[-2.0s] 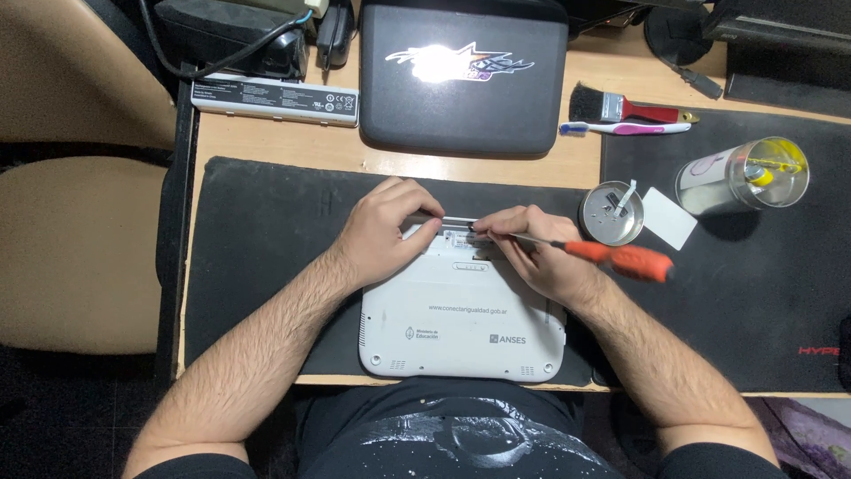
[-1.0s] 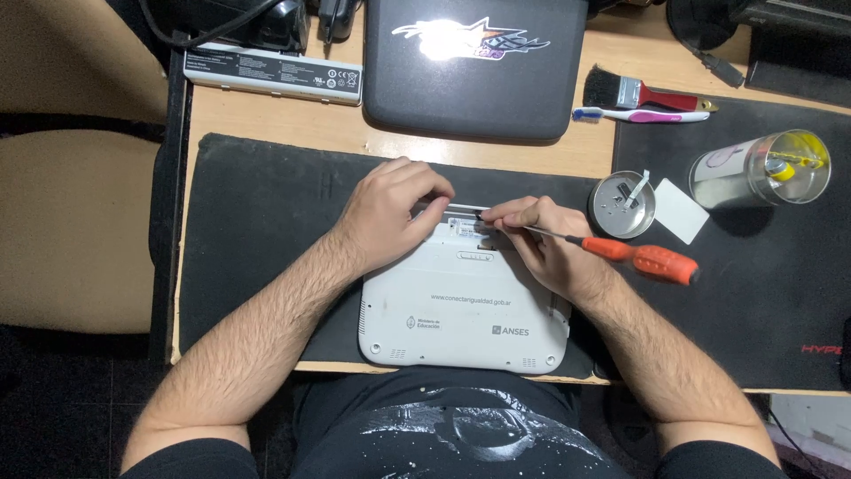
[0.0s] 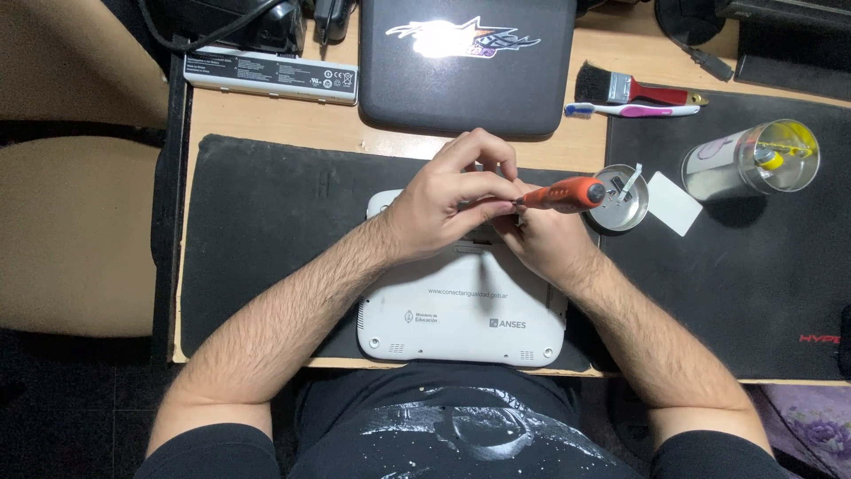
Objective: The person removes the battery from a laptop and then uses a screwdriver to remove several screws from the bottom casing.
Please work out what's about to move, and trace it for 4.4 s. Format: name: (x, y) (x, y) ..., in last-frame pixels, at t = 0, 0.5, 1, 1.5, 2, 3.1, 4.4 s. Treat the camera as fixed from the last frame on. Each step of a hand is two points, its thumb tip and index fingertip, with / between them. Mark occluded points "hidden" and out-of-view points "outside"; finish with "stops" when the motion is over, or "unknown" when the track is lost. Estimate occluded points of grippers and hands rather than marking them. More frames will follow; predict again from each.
orange-handled screwdriver: (539, 200) (532, 191) (535, 176) (538, 163) (530, 178) (545, 175) (544, 179)
left hand: (515, 201)/(533, 198) (501, 202)/(504, 204) (496, 195)/(489, 198) (496, 193)/(477, 196) (495, 197)/(480, 197) (465, 206)/(481, 181) (442, 194)/(451, 197)
right hand: (491, 207)/(501, 209) (556, 226)/(627, 163) (564, 187)/(552, 153) (552, 184)/(528, 138) (553, 191)/(556, 160) (621, 159)/(506, 161) (525, 203)/(589, 155)

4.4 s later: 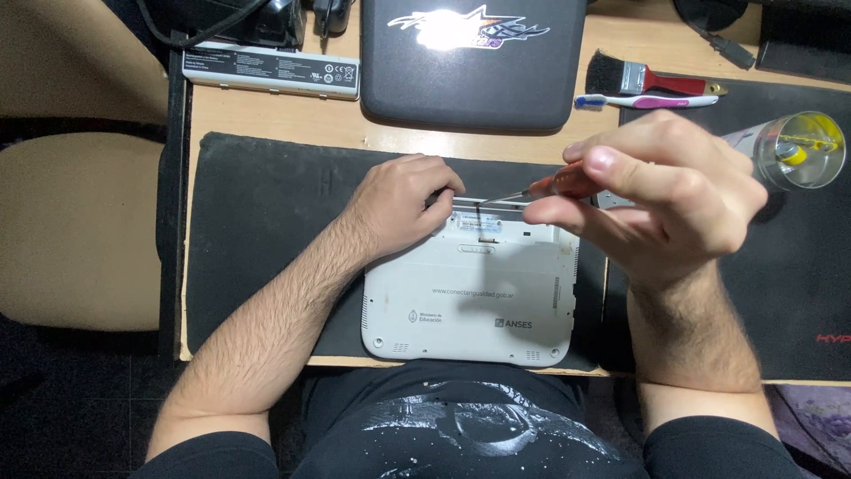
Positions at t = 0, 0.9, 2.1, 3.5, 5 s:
orange-handled screwdriver: (548, 185) (541, 176) (543, 190) (545, 200) (552, 240)
left hand: (445, 192)/(454, 195) (444, 191)/(455, 194) (470, 198)/(448, 197) (466, 193)/(449, 197) (430, 195)/(433, 191)
right hand: (528, 209)/(595, 160) (526, 168)/(574, 143) (531, 196)/(576, 175) (507, 201)/(505, 203) (502, 234)/(491, 229)

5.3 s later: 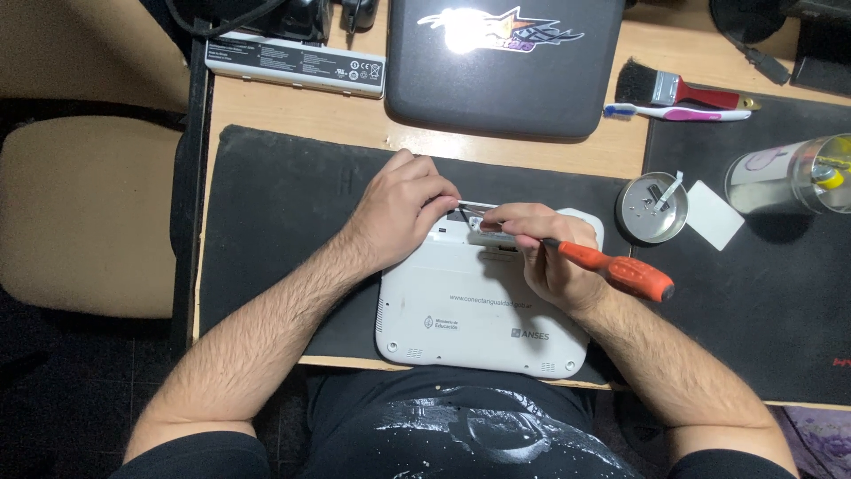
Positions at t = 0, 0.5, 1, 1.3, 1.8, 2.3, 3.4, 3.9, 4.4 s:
orange-handled screwdriver: (565, 249) (561, 237) (558, 233) (550, 230) (505, 192) (496, 191) (487, 183) (487, 182) (497, 186)
left hand: (456, 197)/(456, 198) (458, 196)/(454, 198) (458, 198)/(455, 198) (457, 197)/(456, 197) (464, 203)/(476, 211) (470, 207)/(476, 207) stops
right hand: (519, 242)/(508, 224) (518, 235)/(503, 216) (515, 230)/(502, 213) (505, 226)/(495, 214) (469, 196)/(458, 197) (525, 211)/(558, 186) (494, 180)/(509, 171) (510, 189)/(500, 156) (520, 184)/(517, 136)

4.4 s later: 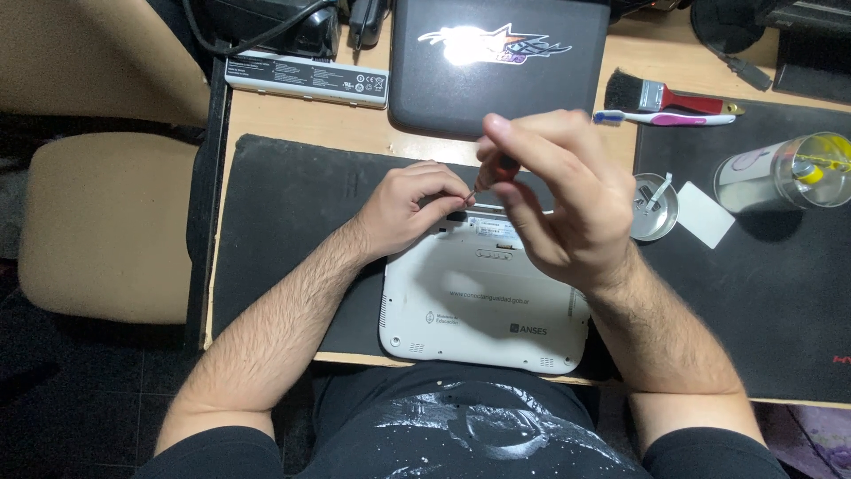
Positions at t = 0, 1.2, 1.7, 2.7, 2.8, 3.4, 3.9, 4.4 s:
orange-handled screwdriver: (488, 178) (494, 184) (492, 186) (651, 218) (702, 214) (808, 181) (810, 175) (804, 171)
left hand: (468, 199)/(469, 203) (474, 201)/(458, 203) (477, 204)/(467, 200) (446, 191)/(454, 189) (447, 191)/(455, 188) (453, 194)/(456, 196) (499, 269)/(495, 214) (503, 267)/(491, 217)
right hand: (504, 169)/(498, 124) (465, 202)/(512, 149) (447, 199)/(451, 185) (556, 202)/(558, 193) (609, 190)/(604, 192) (686, 181)/(690, 184) (706, 180)/(710, 191) (697, 181)/(694, 189)

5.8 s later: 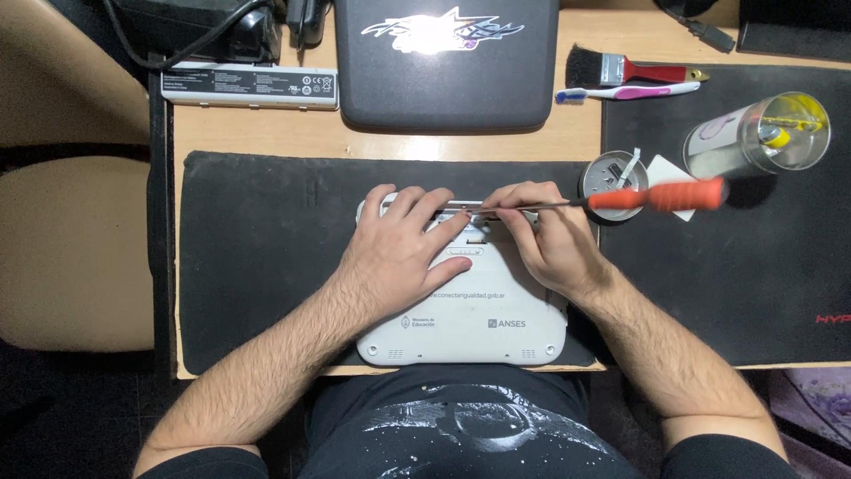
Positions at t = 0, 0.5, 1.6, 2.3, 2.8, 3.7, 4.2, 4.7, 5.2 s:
orange-handled screwdriver: (588, 202) (545, 224) (550, 230) (546, 227) (552, 221) (550, 225) (552, 226) (553, 227) (518, 193)
left hand: (469, 259)/(463, 218) (465, 256)/(455, 222) (464, 254)/(456, 219) (451, 238)/(437, 221) (450, 235)/(436, 222) (449, 236)/(437, 222) (450, 236)/(436, 221) (449, 237)/(437, 222) (459, 249)/(443, 179)
right hand: (504, 206)/(507, 200) (479, 211)/(478, 209) (479, 215)/(477, 213) (478, 212)/(477, 210) (482, 213)/(480, 211) (480, 212)/(478, 210) (479, 212)/(478, 211) (480, 213)/(478, 211) (490, 234)/(487, 235)

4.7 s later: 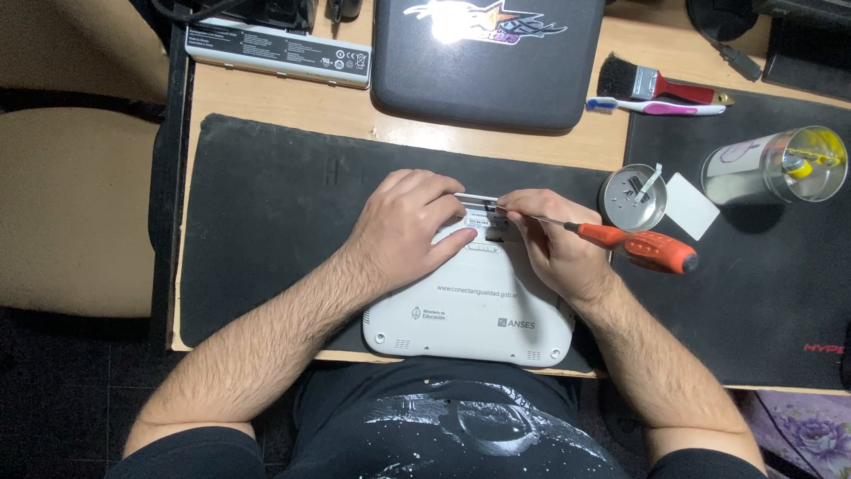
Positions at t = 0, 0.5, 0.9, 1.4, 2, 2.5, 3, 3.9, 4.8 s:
orange-handled screwdriver: (581, 230) (549, 193) (356, 166) (348, 147) (345, 157) stops
plastic card, white on one side and colorful on the other: (691, 206) (691, 206) (691, 206) (686, 216) (656, 273) (500, 226) (494, 222) (506, 207) (504, 217)
left hand: (470, 231)/(458, 214) (488, 243)/(477, 170) (372, 168)/(393, 198) (353, 161)/(335, 161) (407, 172)/(399, 158) (479, 227)/(476, 197) (493, 242)/(479, 196) (487, 242)/(474, 208) (488, 245)/(469, 249)
right hand: (507, 209)/(506, 207) (516, 232)/(511, 232) (661, 212)/(655, 198) (680, 241)/(710, 222) (657, 277)/(667, 275) (513, 216)/(523, 228) (496, 215)/(519, 233) (509, 210)/(514, 173) (509, 250)/(494, 204)

